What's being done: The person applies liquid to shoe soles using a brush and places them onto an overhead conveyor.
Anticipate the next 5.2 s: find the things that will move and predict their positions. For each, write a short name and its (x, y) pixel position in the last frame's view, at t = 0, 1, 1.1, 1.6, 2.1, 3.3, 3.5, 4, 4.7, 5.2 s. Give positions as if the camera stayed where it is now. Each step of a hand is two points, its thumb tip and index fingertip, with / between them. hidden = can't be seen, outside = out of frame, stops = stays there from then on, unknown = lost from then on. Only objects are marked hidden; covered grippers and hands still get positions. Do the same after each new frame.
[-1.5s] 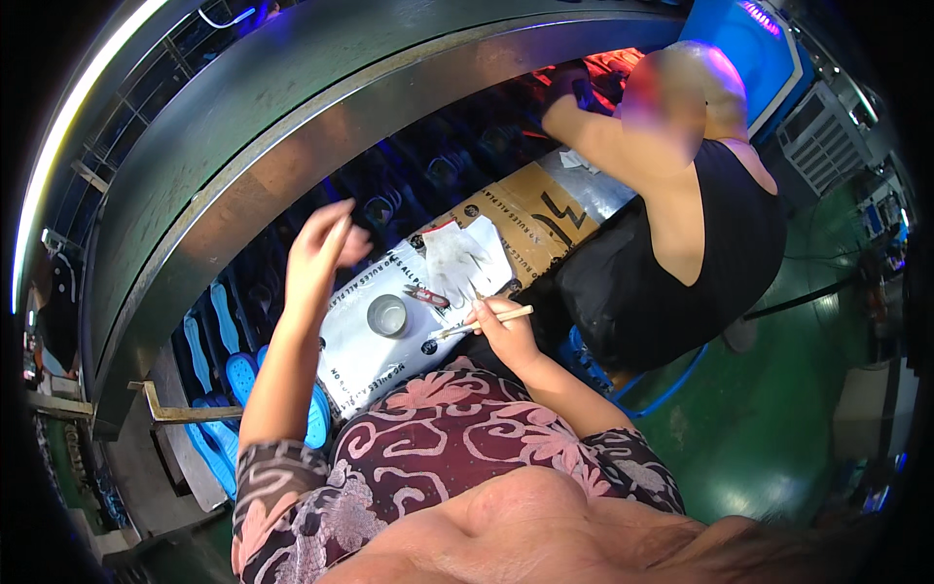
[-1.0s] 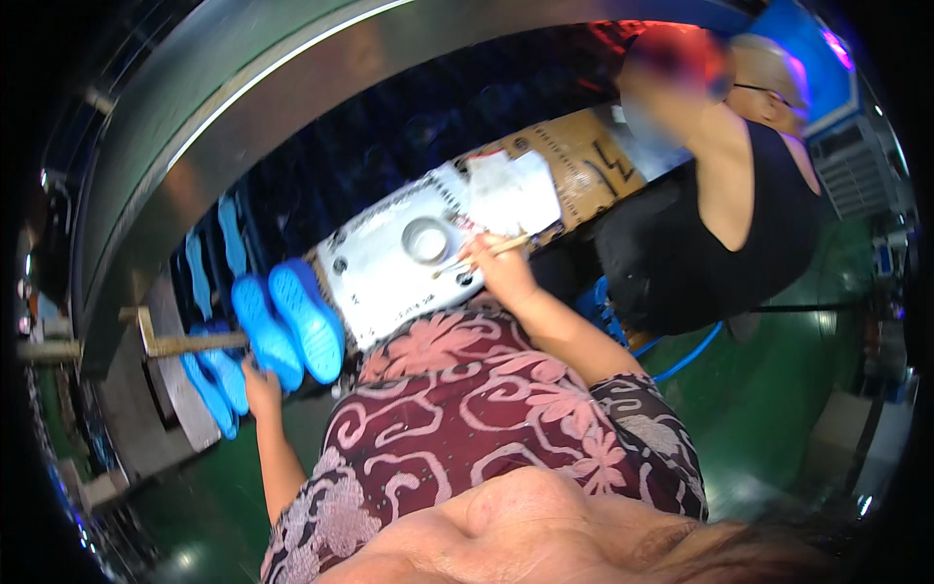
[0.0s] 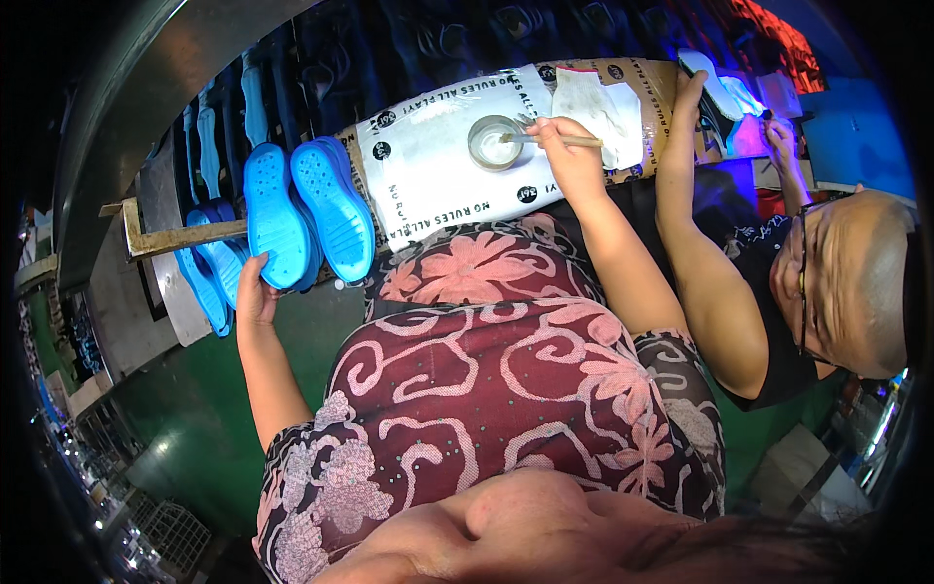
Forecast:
wooden-handled brush: (552, 139) (507, 195) (504, 195) (508, 192) (514, 198) (527, 198) (561, 188) (584, 195) (548, 176) (556, 178)
blue shoe sole: (277, 216) (357, 124) (358, 122) (372, 123) (371, 128) (361, 127) (328, 101) outside hidden hidden
blue shoe sole: (333, 207) (333, 207) (333, 207) (333, 207) (333, 207) (333, 207) (333, 207) (333, 207) (333, 207) (288, 220)
left hand: (263, 251)/(269, 254) (400, 196)/(378, 167) (402, 196)/(380, 167) (407, 198)/(385, 164) (407, 197)/(387, 163) (408, 188)/(385, 162) (394, 176)/(363, 149) outside (307, 221)/(287, 197) (302, 226)/(286, 213)
right hand: (540, 123)/(532, 133) (485, 179)/(485, 188) (482, 179)/(485, 189) (484, 178)/(490, 187) (486, 188)/(493, 192) (505, 178)/(508, 190) (543, 165)/(536, 181) (578, 169)/(562, 183) (541, 156)/(522, 172) (550, 157)/(532, 171)

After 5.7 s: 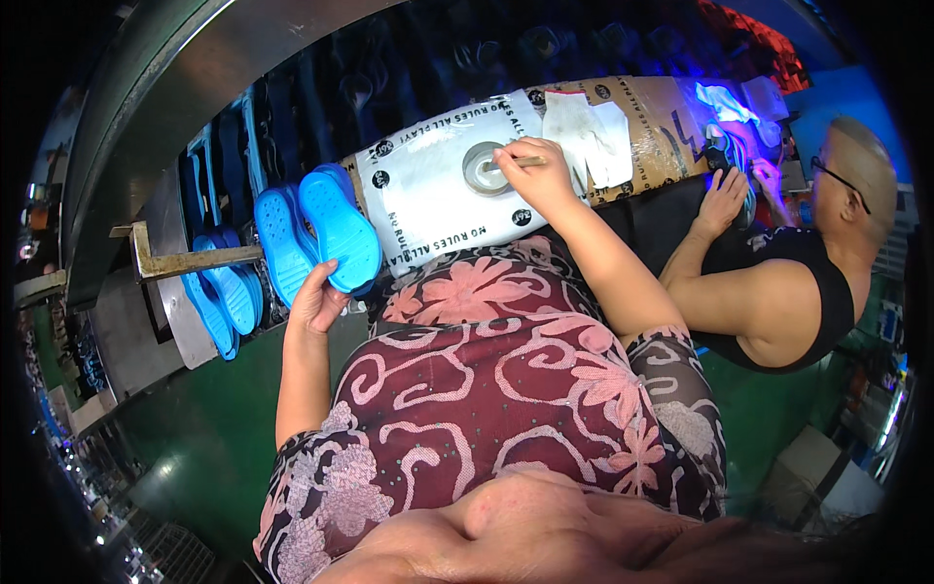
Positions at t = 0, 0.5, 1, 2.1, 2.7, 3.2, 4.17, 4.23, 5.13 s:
wooden-handled brush: (515, 162) (522, 166) (531, 197) (499, 232) (487, 244) (506, 232) (561, 221) (564, 220) (514, 205)
blue shoe sole: (340, 229) (327, 218) (297, 195) (334, 201) (340, 214) (362, 193) outside outside hidden
blue shoe sole: (286, 245) (286, 245) (286, 245) (286, 245) (286, 245) (286, 245) hidden hidden (264, 257)
left hand: (333, 260)/(337, 254) (340, 256)/(350, 255) (381, 217)/(366, 198) (399, 231)/(380, 205) (404, 234)/(394, 214) (405, 229)/(386, 199) outside outside (279, 290)/(256, 286)
right hand: (501, 154)/(507, 158) (511, 152)/(511, 161) (534, 170)/(512, 189) (469, 223)/(478, 229) (465, 233)/(470, 237) (482, 215)/(484, 226) (559, 196)/(547, 210) (555, 199)/(545, 212) (498, 190)/(489, 206)

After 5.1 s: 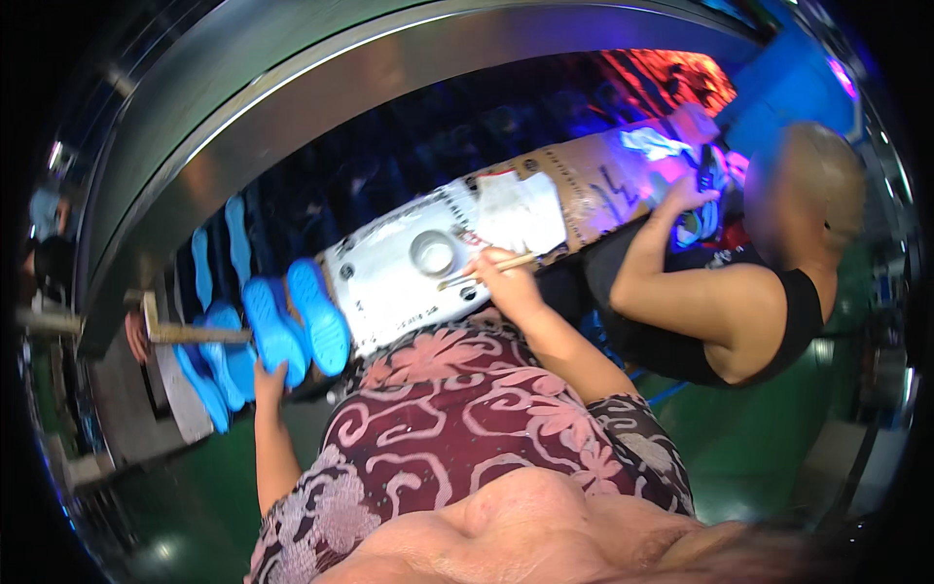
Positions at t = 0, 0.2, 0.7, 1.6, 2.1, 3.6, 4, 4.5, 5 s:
wooden-handled brush: (487, 270) (504, 272) (473, 269) (457, 292) (458, 299) (490, 288) (492, 287) (515, 284) (536, 277)
blue shoe sole: (274, 330) (274, 315) (313, 258) (342, 244) (339, 248) (305, 245) (271, 228) (394, 205) hidden
left hand: (287, 362)/(265, 358) (266, 341)/(274, 349) (354, 304)/(340, 288) (374, 302)/(356, 276) (375, 300)/(353, 274) (354, 298)/(338, 278) (301, 279)/(284, 250) (378, 284)/(387, 226) outside
right hand: (473, 259)/(468, 273) (496, 255)/(488, 272) (462, 248)/(455, 270) (435, 286)/(444, 292) (440, 292)/(447, 297) (458, 282)/(461, 289) (475, 276)/(477, 284) (500, 273)/(499, 283) (526, 261)/(518, 275)

